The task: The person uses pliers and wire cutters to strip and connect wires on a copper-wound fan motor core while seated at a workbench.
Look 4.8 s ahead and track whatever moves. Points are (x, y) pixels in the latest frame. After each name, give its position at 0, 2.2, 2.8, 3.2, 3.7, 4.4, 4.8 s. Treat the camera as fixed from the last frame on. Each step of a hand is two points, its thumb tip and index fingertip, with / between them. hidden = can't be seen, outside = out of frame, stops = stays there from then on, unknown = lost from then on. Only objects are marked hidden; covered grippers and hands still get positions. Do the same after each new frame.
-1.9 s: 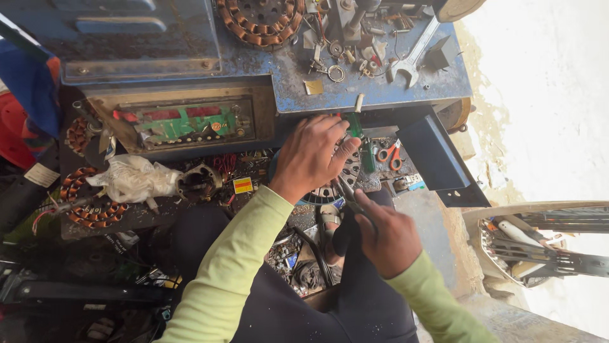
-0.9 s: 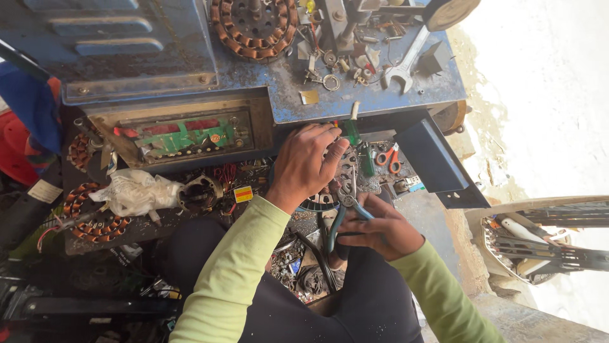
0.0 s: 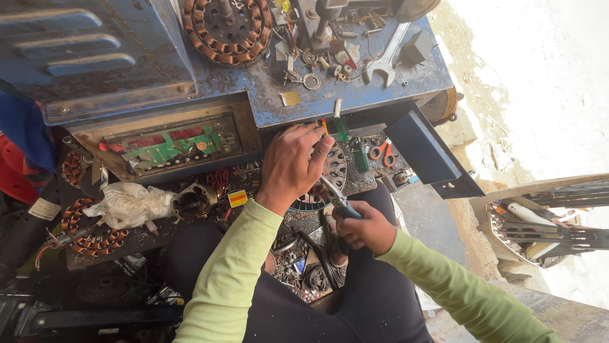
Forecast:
long-nose pliers with teal handles: (341, 201) (381, 305) (373, 195) (364, 186) (363, 182) (361, 177) (361, 177)
left hand: (333, 138)/(323, 132) (272, 144)/(271, 141) (306, 152)/(300, 152) (299, 168)/(292, 162) (301, 166)/(297, 160) (327, 205)/(314, 171) (319, 181)/(317, 173)
right hand: (344, 229)/(339, 222) (375, 301)/(368, 296) (367, 218)/(380, 190) (356, 201)/(368, 179) (320, 183)/(322, 173) (350, 175)/(348, 176) (393, 223)/(392, 220)

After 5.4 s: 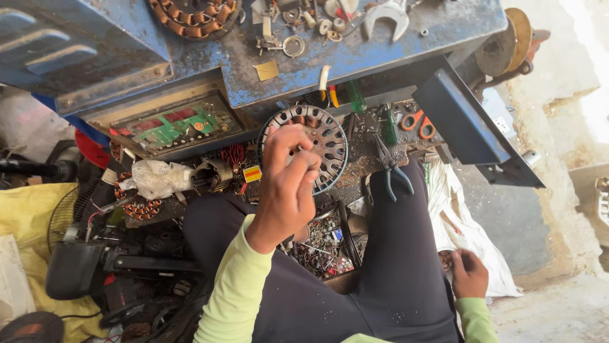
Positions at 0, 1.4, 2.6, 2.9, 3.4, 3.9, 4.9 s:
long-nose pliers with teal handles: (390, 166) (390, 166) (351, 208) (349, 204) (335, 189) (330, 203) (327, 186)
left hand: (318, 170)/(319, 169) (318, 164)/(299, 135) (327, 128)/(323, 106) (326, 136)/(326, 114) (318, 124)/(323, 105) (318, 127)/(321, 112) (314, 125)/(315, 108)
right hand: (455, 252)/(453, 251) (444, 237)/(454, 228) (400, 232)/(392, 211) (385, 225)/(393, 214) (372, 214)/(376, 207) (369, 214)/(375, 214) (359, 202)/(369, 200)

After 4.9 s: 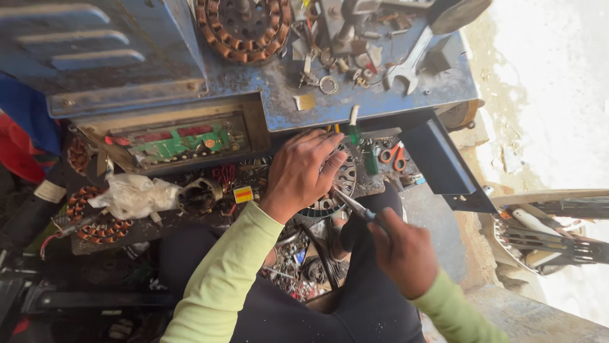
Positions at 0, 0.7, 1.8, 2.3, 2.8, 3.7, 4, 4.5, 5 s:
long-nose pliers with teal handles: (362, 211) (363, 224) (396, 246) (409, 294) (415, 315) (368, 240) (369, 235) (362, 230) (377, 222)
right hand: (371, 225)/(381, 223) (371, 257)/(367, 251) (381, 276)/(382, 265) (395, 311)/(396, 306) (401, 320)/(393, 312) (386, 268)/(359, 257) (395, 261)/(371, 254) (372, 254)/(354, 228) (386, 238)/(378, 204)

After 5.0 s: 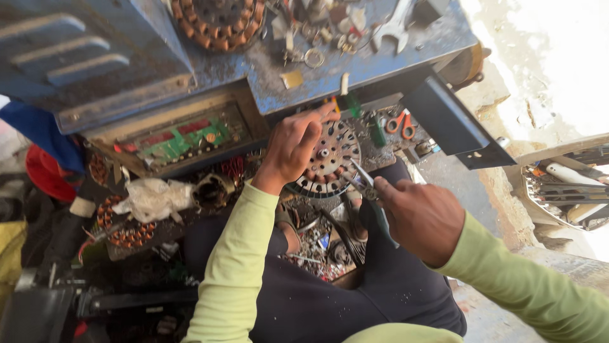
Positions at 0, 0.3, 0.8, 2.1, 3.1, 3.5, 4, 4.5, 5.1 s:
round slotted fan motor core with shaft and cut copper windings: (324, 156) (324, 156) (324, 156) (324, 156) (313, 161) (299, 173) (286, 158) (277, 156) (280, 159)
long-nose pliers with teal handles: (371, 191) (363, 188) (355, 189) (350, 192) (415, 206) (411, 210) (398, 213) (395, 178) (354, 135)
left hand: (318, 124)/(333, 103) (322, 131)/(331, 107) (327, 128)/(328, 108) (327, 133)/(324, 112) (331, 202)/(321, 119) (298, 223)/(283, 118) (273, 188)/(267, 111) (252, 183)/(260, 125) (264, 191)/(273, 118)
right hand: (387, 208)/(376, 177) (387, 213)/(373, 178) (377, 211)/(365, 182) (364, 206)/(359, 181) (430, 227)/(430, 203) (419, 226)/(422, 203) (404, 227)/(407, 205) (397, 192)/(397, 172) (359, 156)/(359, 136)

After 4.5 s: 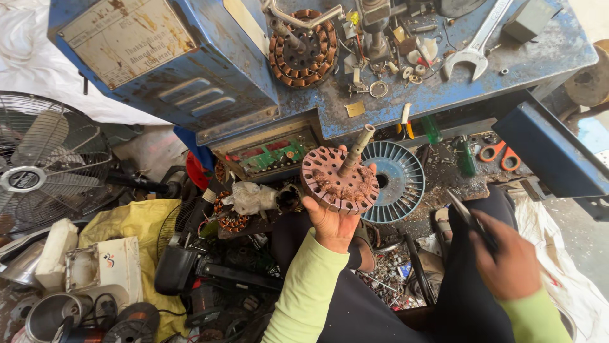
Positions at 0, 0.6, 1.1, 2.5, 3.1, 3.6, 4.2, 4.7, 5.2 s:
round slotted fan motor core with shaft and cut copper windings: (340, 179) (340, 182) (368, 178) (383, 181) stops
long-nose pliers with teal handles: (472, 219) (432, 165) hidden (437, 169) stops
orange-handled scissors: (501, 153) (501, 153) (501, 153) (495, 159) (498, 202) (401, 269) (396, 247) (386, 232) (520, 186)
left hand: (305, 201)/(325, 151) (311, 210)/(335, 148) (351, 225)/(328, 145) (381, 188)/(381, 137) (383, 199)/(388, 151) (380, 197)/(394, 161) (383, 192)/(396, 156) (384, 185)/(397, 161) (394, 178)/(393, 163)
right hand: (471, 236)/(475, 213) (435, 188)/(438, 167) (384, 163)/(385, 157) (480, 160)/(502, 155) (496, 209)/(500, 193) (401, 296)/(390, 274) (405, 265)/(384, 256) (378, 249)/(377, 234) (504, 201)/(520, 193)

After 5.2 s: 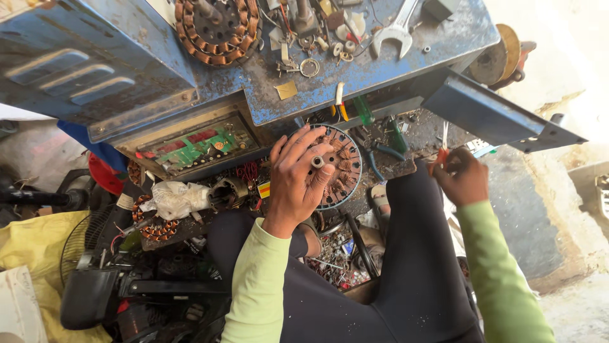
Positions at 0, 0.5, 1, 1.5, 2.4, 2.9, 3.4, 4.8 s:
round slotted fan motor core with shaft and cut copper windings: (325, 166) (325, 166) (325, 166) (325, 166) (325, 166) (336, 161) (343, 147) (323, 159)
long-nose pliers with teal handles: (371, 150) (371, 150) (371, 150) (371, 150) (371, 150) hidden hidden (410, 148)
orange-handled scissors: (442, 152) (374, 223) (364, 210) (354, 201) (434, 145) (425, 128) stops
left hand: (333, 164)/(329, 148) (327, 177)/(324, 163) (326, 176)/(327, 162) (331, 165)/(328, 154) (328, 159)/(322, 152) (280, 151)/(291, 143) (256, 155)/(249, 128) (351, 170)/(342, 127)
right hand: (431, 168)/(443, 158) (385, 246)/(363, 235) (377, 228)/(354, 229) (360, 228)/(355, 203) (433, 159)/(442, 147) (378, 189)/(374, 131) (329, 195)/(325, 95) (438, 159)/(432, 144)

